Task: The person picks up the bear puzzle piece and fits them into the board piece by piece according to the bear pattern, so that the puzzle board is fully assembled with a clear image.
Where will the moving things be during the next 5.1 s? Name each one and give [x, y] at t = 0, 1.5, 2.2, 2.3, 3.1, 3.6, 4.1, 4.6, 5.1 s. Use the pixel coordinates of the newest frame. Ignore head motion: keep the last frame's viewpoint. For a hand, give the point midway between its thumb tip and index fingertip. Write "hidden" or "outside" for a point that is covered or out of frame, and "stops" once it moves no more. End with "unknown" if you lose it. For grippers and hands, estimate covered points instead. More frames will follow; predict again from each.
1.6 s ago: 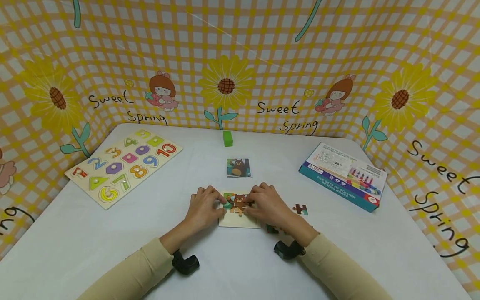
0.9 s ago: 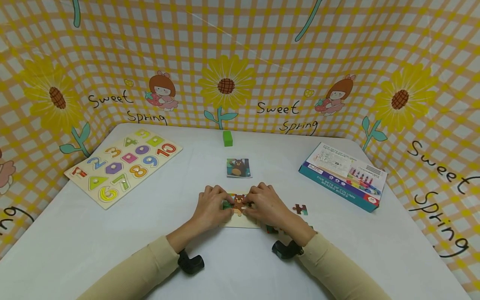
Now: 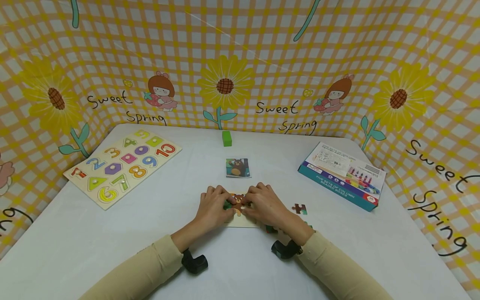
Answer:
dark brown and teal puzzle piece: [299, 209] [299, 209] [299, 208] [299, 208] [285, 205] [263, 204] [251, 206] stops
left hand: [247, 206] [247, 206] [247, 206] [247, 206] [247, 206] [247, 206] [247, 207] [247, 206] [257, 206]
right hand: [255, 207] [313, 208] [316, 209] [316, 209] [301, 206] [280, 205] [269, 207] stops

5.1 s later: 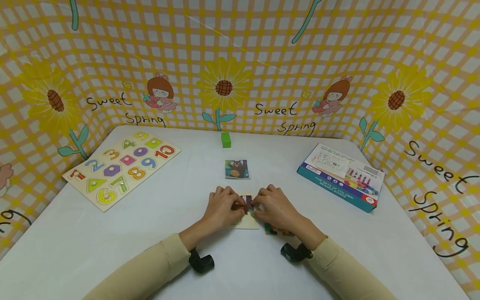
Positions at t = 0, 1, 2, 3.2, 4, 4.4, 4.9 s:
teal and orange corner puzzle piece: [269, 229] [269, 229] [269, 229] [271, 227] [242, 219] [229, 217] [227, 217]
left hand: [256, 207] [250, 207] [235, 216] stops
right hand: [265, 208] [264, 209] [271, 213] [286, 229] [259, 218] [248, 216] [245, 217]

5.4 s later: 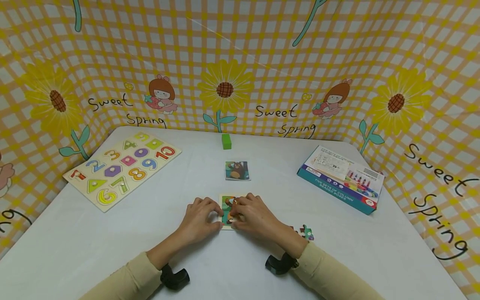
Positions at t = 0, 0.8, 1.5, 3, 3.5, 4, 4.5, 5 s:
orange and brown bear belly puzzle piece: hidden hidden hidden [261, 222] [242, 219] [238, 219] stops
left hand: [235, 219] [235, 219] [236, 219] [236, 219] [236, 219] [235, 218] [246, 218] [247, 219]
right hand: [245, 219] [246, 219] [284, 223] [279, 222] [260, 218] [256, 218] stops

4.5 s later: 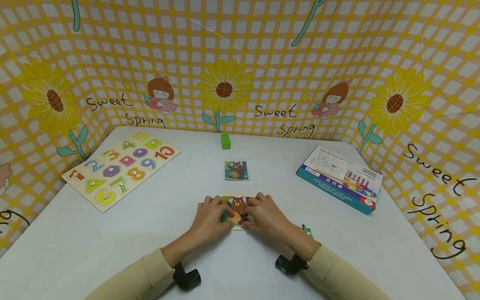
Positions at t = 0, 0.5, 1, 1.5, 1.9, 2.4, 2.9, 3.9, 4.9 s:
green and purple corner puzzle piece: [306, 230] [306, 230] [306, 230] [306, 230] [306, 230] [306, 232] [301, 229] [253, 220] [250, 219]
left hand: [245, 218] [246, 219] [246, 219] [246, 219] [246, 219] [246, 219] [246, 219] [246, 218] [257, 218]
right hand: [255, 219] [254, 219] [260, 218] [294, 217] [316, 227] [320, 233] [315, 229] [270, 220] [266, 220]

